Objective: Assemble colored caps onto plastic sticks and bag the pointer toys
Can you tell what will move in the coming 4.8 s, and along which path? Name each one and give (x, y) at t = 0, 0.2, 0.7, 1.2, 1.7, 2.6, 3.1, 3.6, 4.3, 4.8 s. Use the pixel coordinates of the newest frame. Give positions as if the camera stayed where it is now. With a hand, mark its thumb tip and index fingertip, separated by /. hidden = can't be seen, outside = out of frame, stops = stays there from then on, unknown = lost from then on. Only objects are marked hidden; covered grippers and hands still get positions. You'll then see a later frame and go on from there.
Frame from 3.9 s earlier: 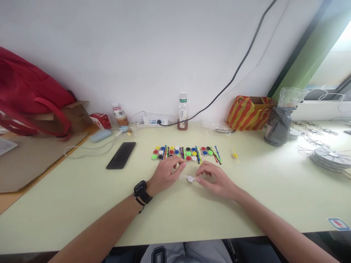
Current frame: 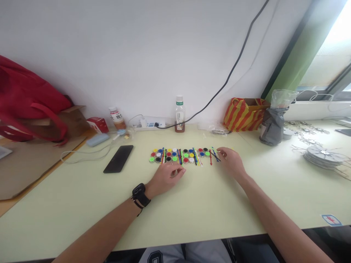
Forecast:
green round cap: (207, 154) (207, 154) (207, 154) (208, 167) (188, 182) (182, 176) (185, 178) (186, 179) (188, 178) (186, 172)
green plastic stick: (218, 152) (217, 151) (215, 154) (214, 162) (195, 176) (197, 171) (189, 180) (189, 181) (186, 182) (187, 176)
left hand: (184, 171)/(184, 175) (184, 170)/(183, 175) (184, 171)/(183, 175) (185, 174)/(185, 175) (189, 187)/(189, 183) (186, 183)/(185, 177) (189, 189)/(191, 178) (188, 185)/(189, 181) (188, 182)/(190, 180) (185, 174)/(185, 169)
right hand: (220, 153)/(217, 153) (222, 152)/(216, 151) (221, 156)/(215, 155) (221, 162)/(217, 165) (203, 174)/(197, 178) (199, 171)/(195, 175) (191, 180)/(192, 179) (192, 182)/(194, 183) (192, 176)/(194, 177) (196, 173)/(193, 173)

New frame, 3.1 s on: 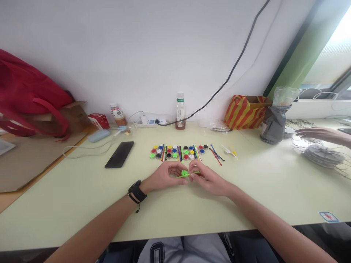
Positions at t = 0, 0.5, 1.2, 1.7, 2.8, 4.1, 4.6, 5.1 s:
green round cap: (184, 173) (185, 175) (187, 174) (185, 168) (185, 169) (186, 168) (188, 169) (224, 146)
green plastic stick: (189, 175) (188, 176) (186, 177) (186, 171) (186, 171) (187, 169) (188, 170) (225, 146)
left hand: (188, 184)/(190, 174) (188, 180)/(188, 176) (187, 178)/(189, 175) (185, 170)/(184, 165) (185, 169)/(184, 165) (186, 172)/(184, 167) (187, 175)/(187, 167) (187, 174)/(187, 171)
right hand: (190, 175)/(192, 174) (191, 178)/(194, 179) (192, 172)/(193, 172) (195, 169)/(192, 169) (193, 173)/(188, 162) (193, 170)/(199, 178) (191, 172)/(191, 173) (226, 147)/(225, 148)

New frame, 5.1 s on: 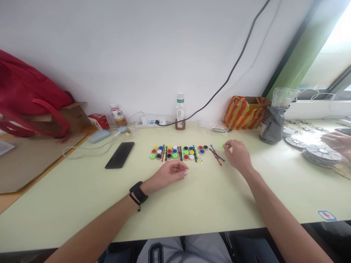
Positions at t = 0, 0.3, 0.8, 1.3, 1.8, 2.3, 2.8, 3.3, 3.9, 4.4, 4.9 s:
black round cap: (205, 147) (205, 147) (205, 147) (205, 147) (205, 147) (205, 147) (205, 147) (209, 149) (193, 174) (185, 175) (184, 172)
black plastic stick: (217, 155) (217, 155) (216, 154) (215, 152) (217, 149) (220, 143) (214, 149) (216, 149) (201, 173) (196, 174) (189, 169)
red plastic stick: (217, 158) (217, 158) (217, 158) (217, 146) (216, 147) (220, 152) stops
left hand: (188, 174)/(188, 171) (188, 175)/(188, 172) (189, 176)/(188, 175) (189, 176)/(189, 175) (189, 176)/(189, 175) (189, 177)/(189, 175) (189, 177)/(189, 175) (189, 177)/(188, 175) (190, 183)/(192, 174) (191, 183)/(192, 175) (191, 180)/(190, 173)
right hand: (226, 148)/(225, 149) (225, 152)/(224, 153) (217, 156)/(217, 158) (220, 151)/(220, 154) (218, 153)/(217, 154) (217, 145)/(218, 146) (214, 151)/(215, 151) (218, 152)/(217, 153) (209, 176)/(206, 175) (200, 179)/(195, 180) (194, 172)/(187, 164)

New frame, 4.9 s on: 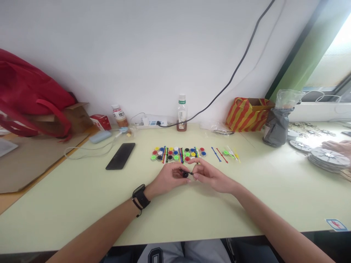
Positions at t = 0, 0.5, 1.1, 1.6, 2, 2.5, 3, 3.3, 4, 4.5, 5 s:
black round cap: (185, 175) (186, 175) (186, 176) (188, 171) (188, 169) (189, 171) (188, 171) (188, 171) (188, 170) (189, 171) (195, 167)
left hand: (192, 182)/(191, 175) (190, 179)/(193, 173) (190, 179)/(191, 177) (189, 176)/(189, 169) (188, 174)/(187, 167) (188, 176)/(188, 169) (188, 175)/(187, 168) (188, 174)/(185, 167) (187, 172)/(187, 167) (188, 176)/(187, 169) (189, 175)/(188, 167)
right hand: (195, 175)/(188, 166) (193, 175)/(193, 170) (195, 173)/(193, 168) (201, 161)/(199, 161) (198, 172)/(194, 158) (194, 173)/(196, 175) (195, 173)/(195, 175) (196, 172)/(202, 185) (196, 171)/(193, 166) (192, 174)/(194, 177) (197, 167)/(198, 169)

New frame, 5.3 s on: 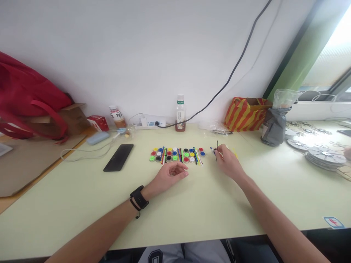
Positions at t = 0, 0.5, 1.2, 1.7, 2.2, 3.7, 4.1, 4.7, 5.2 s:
blue round cap: (202, 153) (202, 153) (202, 153) (202, 153) (202, 153) (185, 172) (187, 175) (187, 178) (186, 185)
blue plastic stick: (212, 150) (212, 150) (212, 150) (208, 156) (211, 153) (199, 166) (186, 174) (190, 174) (189, 180)
left hand: (188, 174)/(187, 171) (189, 176)/(188, 174) (189, 176)/(188, 175) (189, 177)/(188, 176) (189, 176)/(188, 176) (189, 183)/(188, 171) (190, 188)/(191, 175) (189, 184)/(191, 179) (185, 189)/(188, 189)
right hand: (216, 151)/(218, 155) (213, 151)/(214, 153) (213, 155)/(210, 154) (211, 156)/(210, 157) (213, 154)/(208, 154) (200, 170)/(201, 170) (191, 179)/(193, 177) (191, 182)/(195, 181) (193, 185)/(194, 182)

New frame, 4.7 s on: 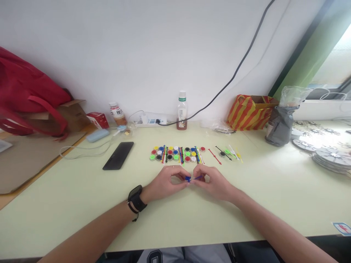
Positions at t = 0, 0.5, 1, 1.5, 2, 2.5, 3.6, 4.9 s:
blue round cap: (188, 178) (187, 186) (192, 181) (189, 173) (190, 175) (188, 172) (232, 142) hidden
blue plastic stick: (192, 179) (190, 186) (192, 183) (191, 175) (192, 176) (190, 174) (232, 139) hidden
left hand: (190, 185)/(192, 180) (185, 189)/(189, 189) (191, 184)/(192, 183) (188, 176)/(187, 171) (189, 177)/(189, 173) (187, 174)/(186, 169) (189, 177)/(189, 175) (190, 179)/(189, 179)
right hand: (192, 182)/(197, 182) (195, 186)/(195, 182) (196, 176)/(195, 172) (200, 170)/(199, 177) (192, 179)/(194, 178) (197, 173)/(201, 184) (231, 146)/(231, 146) (215, 155)/(211, 153)

